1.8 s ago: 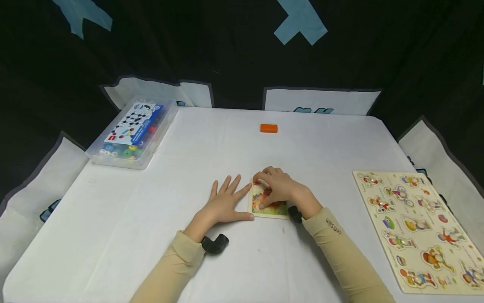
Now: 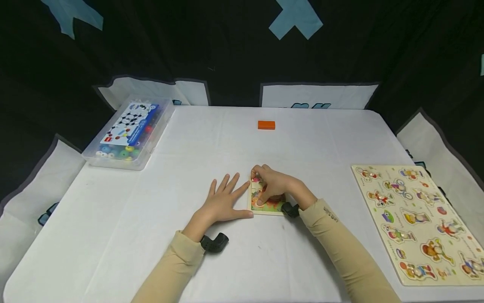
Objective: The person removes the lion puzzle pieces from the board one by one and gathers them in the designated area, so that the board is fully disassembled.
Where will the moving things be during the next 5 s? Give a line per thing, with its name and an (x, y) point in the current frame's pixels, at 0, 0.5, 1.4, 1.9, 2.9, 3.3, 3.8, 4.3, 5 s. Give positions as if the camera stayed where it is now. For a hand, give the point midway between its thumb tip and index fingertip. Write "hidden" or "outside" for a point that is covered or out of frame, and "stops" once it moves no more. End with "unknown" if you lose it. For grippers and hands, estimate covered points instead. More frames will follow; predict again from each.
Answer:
cream corner puzzle piece with red logo: (256, 181) (258, 181) (261, 182) (265, 185) (297, 176) (297, 178) hidden hidden hidden
right hand: (249, 190) (251, 184) (254, 181) (257, 185) (291, 178) (291, 179) (267, 183) (260, 186) (262, 184)

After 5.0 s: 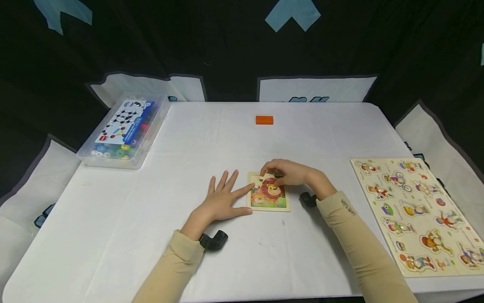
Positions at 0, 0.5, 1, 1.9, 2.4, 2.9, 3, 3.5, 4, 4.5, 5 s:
puzzle piece with top of lion's mane: (269, 178) (284, 167) (318, 169) hidden hidden hidden hidden hidden hidden hidden hidden
right hand: (261, 181) (278, 170) (311, 172) (294, 171) (273, 180) (273, 182) (273, 183) (273, 183) (274, 183) (275, 181) (280, 177)

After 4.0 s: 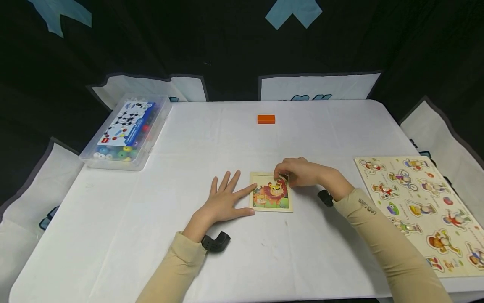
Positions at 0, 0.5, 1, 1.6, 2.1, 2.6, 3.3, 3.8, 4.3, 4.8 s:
corner puzzle piece with mane and dark foliage: (284, 178) (284, 177) (288, 176) (326, 164) (333, 173) stops
right hand: (276, 183) (277, 181) (283, 177) (318, 168) (326, 174) (322, 172) (254, 187) stops

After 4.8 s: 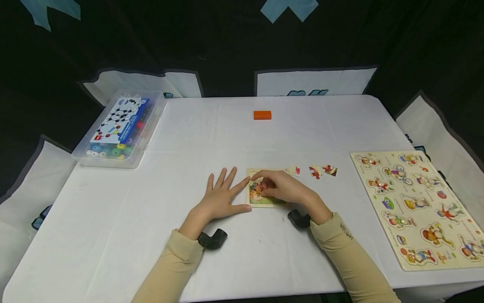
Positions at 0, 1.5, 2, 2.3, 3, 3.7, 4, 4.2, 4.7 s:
orange and green puzzle piece with cub's head: (257, 185) (297, 172) (300, 186) (297, 187) hidden hidden hidden hidden hidden
right hand: (250, 186) (293, 175) (295, 186) (292, 185) (263, 187) stops

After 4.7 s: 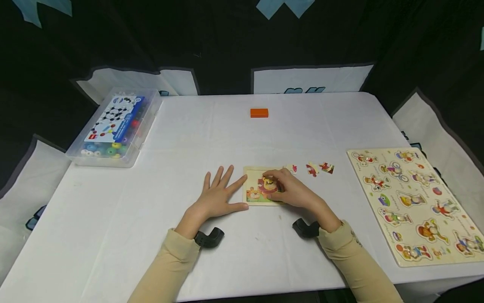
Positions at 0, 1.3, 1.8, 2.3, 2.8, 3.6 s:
puzzle piece with lion's face: (266, 183) (266, 183) (267, 184) (269, 180) (304, 175) (310, 186)
right hand: (259, 185) (260, 184) (259, 184) (263, 181) (297, 176) (297, 180)

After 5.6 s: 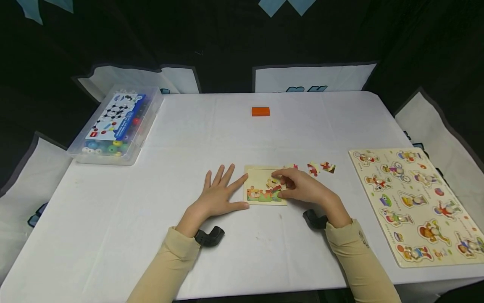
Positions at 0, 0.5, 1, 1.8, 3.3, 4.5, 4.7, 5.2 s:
yellow edge puzzle piece with side of mane: (275, 183) (276, 186) (307, 174) (336, 184) stops
right hand: (269, 185) (270, 188) (299, 176) (328, 187) (247, 192) (248, 189) (248, 190) (254, 189)

